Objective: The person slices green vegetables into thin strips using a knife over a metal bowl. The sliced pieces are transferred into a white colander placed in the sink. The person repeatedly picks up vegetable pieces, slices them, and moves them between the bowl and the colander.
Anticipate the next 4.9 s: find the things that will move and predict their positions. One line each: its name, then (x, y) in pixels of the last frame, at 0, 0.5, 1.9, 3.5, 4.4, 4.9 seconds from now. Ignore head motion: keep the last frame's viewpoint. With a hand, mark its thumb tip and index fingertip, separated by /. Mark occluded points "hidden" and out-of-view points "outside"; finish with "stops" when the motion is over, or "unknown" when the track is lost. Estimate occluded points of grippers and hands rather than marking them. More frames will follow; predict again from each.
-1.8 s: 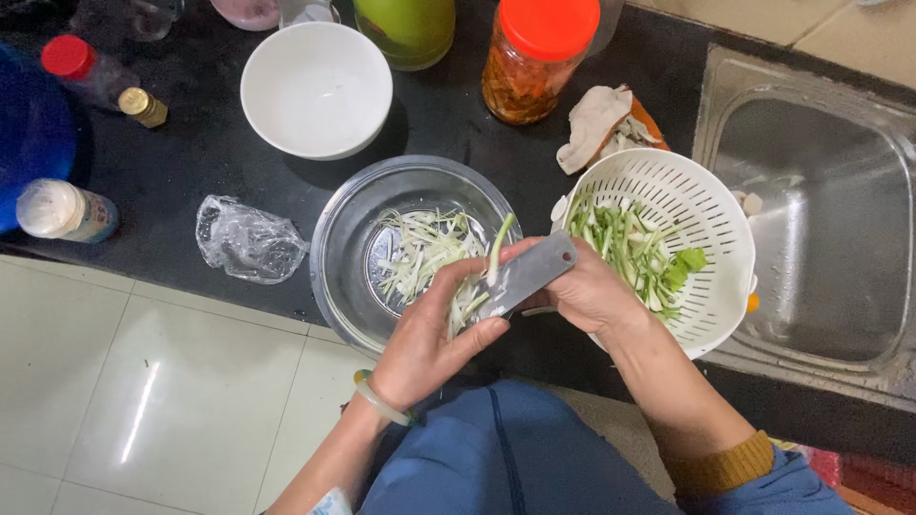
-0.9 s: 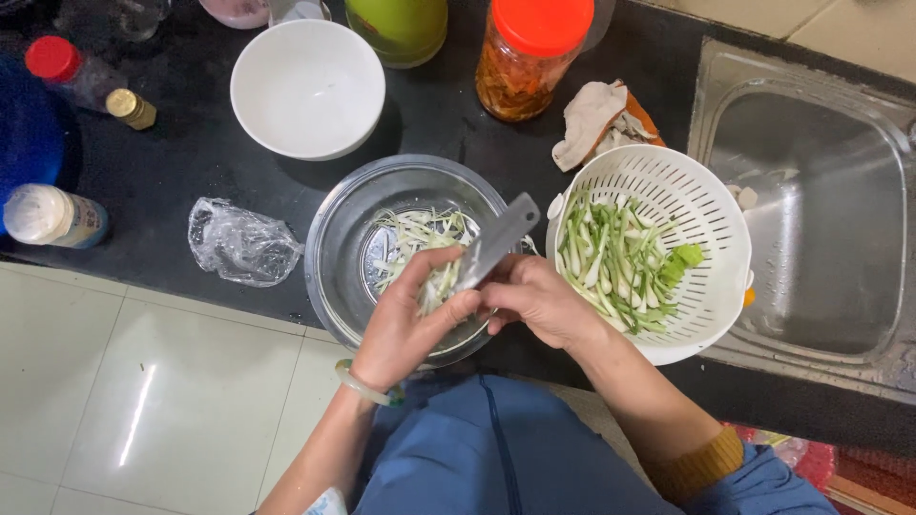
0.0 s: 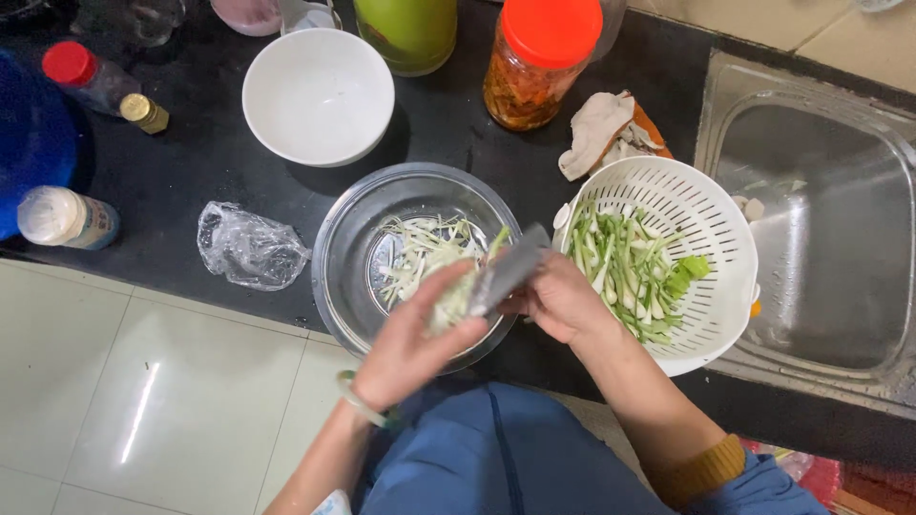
knife with wooden handle: (482, 296) (488, 298) (438, 284) (409, 351) (531, 297) (461, 307)
green onion stalk: (494, 252) (485, 265) (505, 294) hidden hidden hidden
green onion stalk: hidden hidden hidden (572, 268) (531, 254) (519, 251)
left hand: (488, 330)/(473, 262) (494, 326)/(474, 273) (445, 304)/(429, 273) (439, 290)/(433, 263) (532, 325)/(533, 254) (461, 307)/(493, 252)
right hand: (495, 265)/(489, 262) (493, 282)/(492, 265) (520, 306)/(515, 294) (575, 280)/(566, 262) (589, 254)/(582, 242) (818, 233)/(816, 233)

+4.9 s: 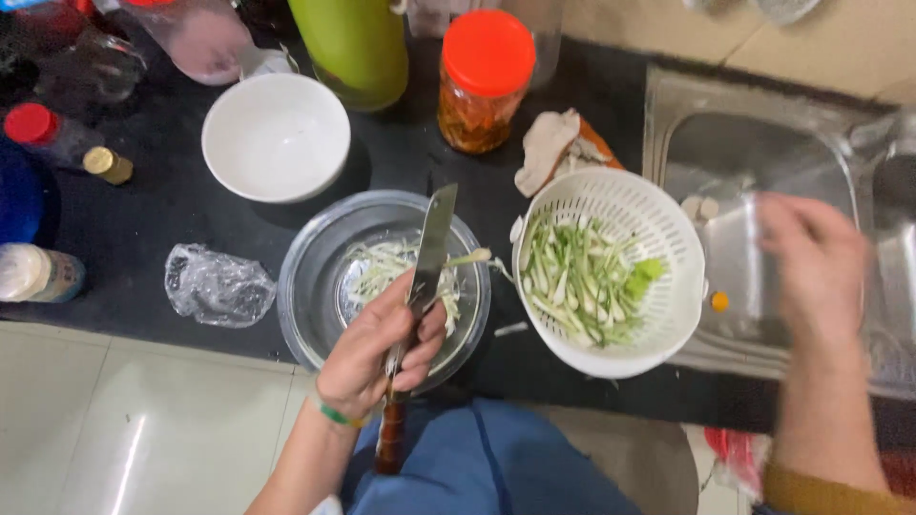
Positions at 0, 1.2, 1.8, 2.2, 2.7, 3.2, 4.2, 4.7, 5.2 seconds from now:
knife with wooden handle: (412, 318) (394, 333) (413, 330) (418, 313) (432, 315) (438, 313) (435, 297) (439, 301) (421, 296)
green onion stalk: (464, 259) (451, 293) (449, 293) (447, 250) (445, 251) (444, 260) (443, 248) (454, 247) (424, 288)
left hand: (409, 317)/(442, 262) (390, 327)/(436, 282) (414, 308)/(448, 271) (421, 333)/(411, 273) (447, 342)/(431, 274) (447, 338)/(427, 265) (444, 324)/(430, 262) (442, 331)/(423, 256) (422, 313)/(429, 262)
right hand: (749, 218)/(748, 219) (780, 288)/(813, 289) (463, 303)/(456, 287) (448, 281)/(442, 277) (453, 268)/(456, 255) (457, 280)/(456, 265) (452, 270)/(453, 256) (446, 265)/(445, 247) (432, 284)/(429, 276)

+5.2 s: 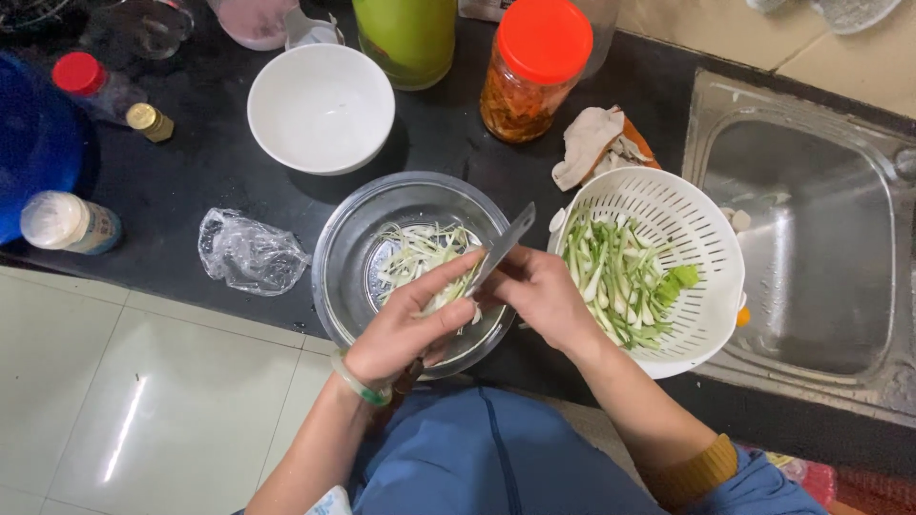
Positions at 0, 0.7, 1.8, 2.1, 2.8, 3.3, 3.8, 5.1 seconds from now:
knife with wooden handle: (469, 289) (428, 337) (441, 305) (459, 301) (468, 288) (477, 302) stops
green onion stalk: hidden hidden (460, 258) (476, 252) (472, 258) (486, 251) (483, 248) (484, 261)
left hand: (472, 307)/(477, 256) (462, 328)/(478, 257) (453, 326)/(446, 265) (470, 327)/(457, 269) (473, 312)/(453, 283) (474, 321)/(458, 263) (479, 329)/(469, 263) (485, 336)/(472, 283)
right hand: (477, 278)/(474, 270) (633, 259)/(626, 243) (451, 276)/(456, 262) (462, 268)/(467, 251) (468, 288)/(459, 268) (481, 268)/(472, 249) (487, 266)/(483, 251) (490, 276)/(490, 264)

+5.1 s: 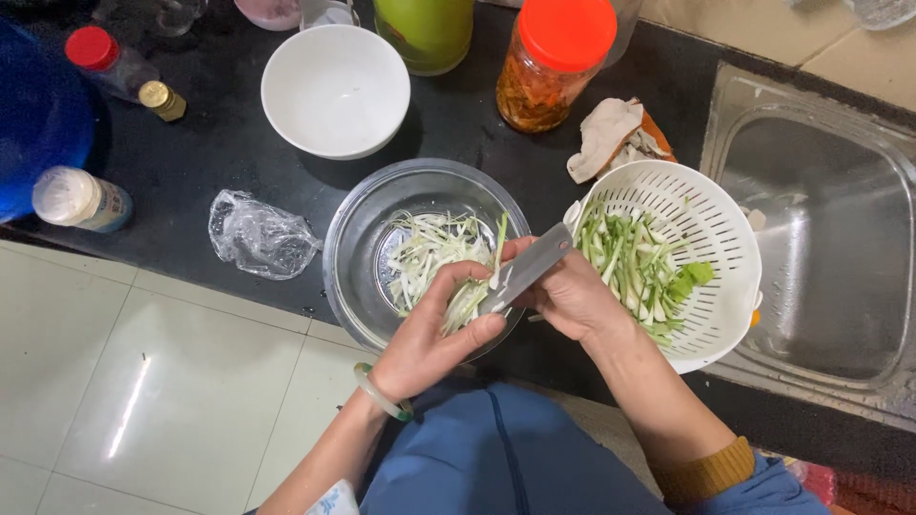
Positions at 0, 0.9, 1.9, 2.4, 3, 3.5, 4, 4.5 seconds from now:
knife with wooden handle: (498, 295) (495, 290) (502, 291) (505, 288) (506, 290) (492, 287) (421, 306) (463, 296)
green onion stalk: (498, 250) (518, 228) (512, 235) (526, 226) (527, 232) hidden hidden hidden
left hand: (500, 325)/(488, 271) (494, 319)/(489, 252) (495, 322)/(498, 268) (500, 311)/(499, 256) (499, 310)/(494, 259) (495, 310)/(487, 258) (439, 275)/(419, 241) (479, 290)/(463, 251)
right hand: (504, 266)/(504, 253) (521, 243)/(526, 232) (509, 252)/(522, 237) (510, 243)/(536, 235) (512, 251)/(548, 245) (501, 265)/(514, 240) (577, 270)/(570, 259) (620, 277)/(620, 280)

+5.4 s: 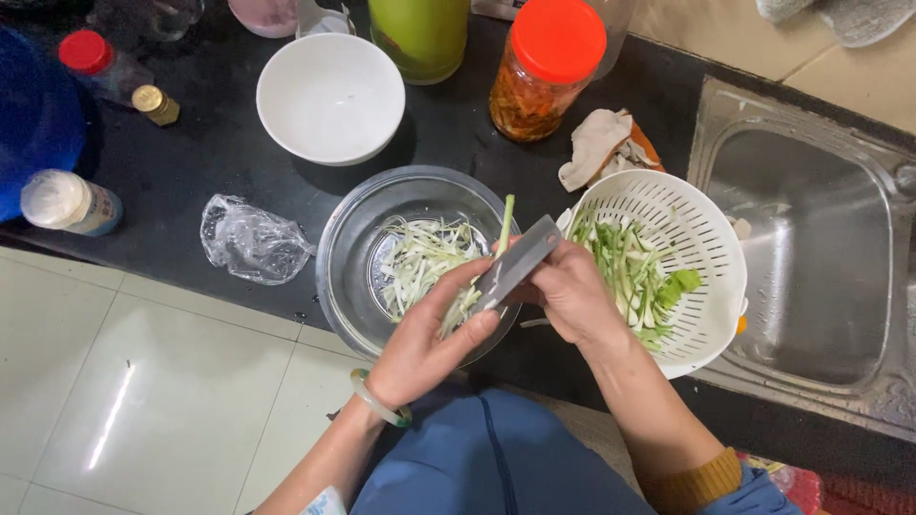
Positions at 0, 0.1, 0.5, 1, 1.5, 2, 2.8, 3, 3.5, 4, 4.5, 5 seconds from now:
knife with wooden handle: (488, 290) (492, 296) (495, 298) (458, 282) (497, 306) (496, 299) (440, 268) (409, 273) (497, 301) (503, 311) (482, 300) (482, 299)
green onion stalk: (504, 235) (504, 234) (503, 238) (491, 296) (504, 254) (490, 267) (475, 291) (488, 274) (503, 251) (509, 277) (499, 251) (498, 258)
left hand: (499, 316)/(492, 253) (499, 322)/(492, 257) (499, 328)/(491, 261) (479, 297)/(465, 247) (508, 332)/(496, 269) (497, 319)/(478, 282) (449, 277)/(436, 232) (431, 275)/(416, 229) (503, 328)/(491, 263) (500, 339)/(485, 295) (488, 325)/(473, 263) (487, 326)/(479, 270)
right hand: (508, 260)/(506, 247) (505, 257)/(506, 244) (505, 260)/(510, 245) (496, 297)/(489, 293) (509, 266)/(514, 255) (498, 296)/(493, 277) (482, 310)/(478, 307) (495, 302)/(488, 298) (499, 277)/(495, 270) (505, 311)/(502, 302) (495, 278)/(487, 282) (491, 290)/(486, 290)

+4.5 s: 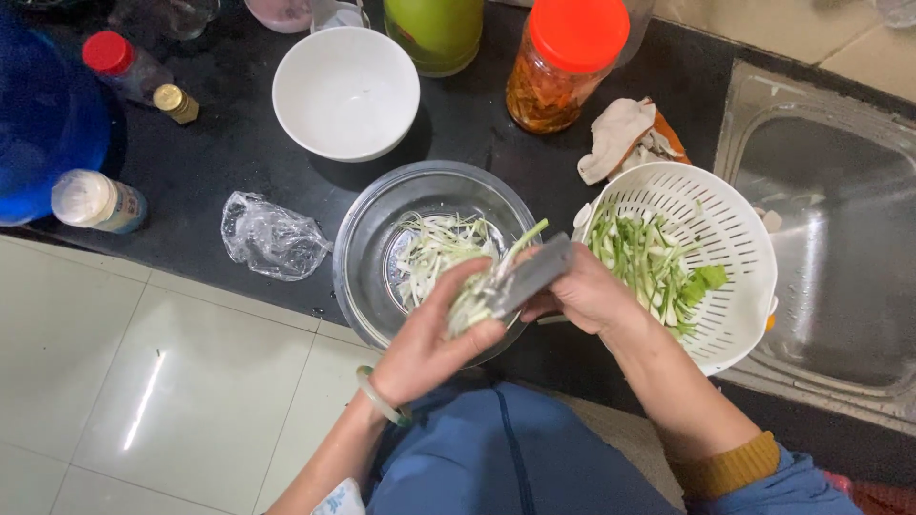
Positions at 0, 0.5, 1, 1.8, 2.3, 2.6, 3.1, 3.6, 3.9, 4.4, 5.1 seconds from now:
knife with wooden handle: (499, 300) (499, 299) (484, 302) (495, 308) (411, 322) (411, 327) (434, 357) (538, 314) (523, 301) (588, 288) (561, 273)
green onion stalk: (517, 249) (515, 257) (510, 255) (506, 339) hidden hidden hidden hidden hidden hidden hidden
green onion stalk: hidden hidden hidden hidden hidden hidden hidden (560, 256) (548, 249) (589, 250) (649, 250)
left hand: (505, 326)/(490, 263) (504, 327)/(496, 270) (496, 326)/(491, 267) (499, 326)/(498, 269) (433, 275)/(417, 253) (430, 276)/(417, 254) (472, 285)/(464, 258) (550, 344)/(547, 270) (540, 331)/(529, 258) (600, 308)/(595, 247) (593, 263)/(563, 228)
right hand: (512, 276)/(504, 280) (508, 290)/(503, 289) (498, 294)/(499, 304) (507, 359)/(495, 351) (546, 284)/(537, 261) (666, 305)/(663, 313) (603, 278)/(611, 285) (570, 243)/(570, 249) (553, 249)/(550, 246) (610, 259)/(621, 268) (636, 255)/(640, 243)

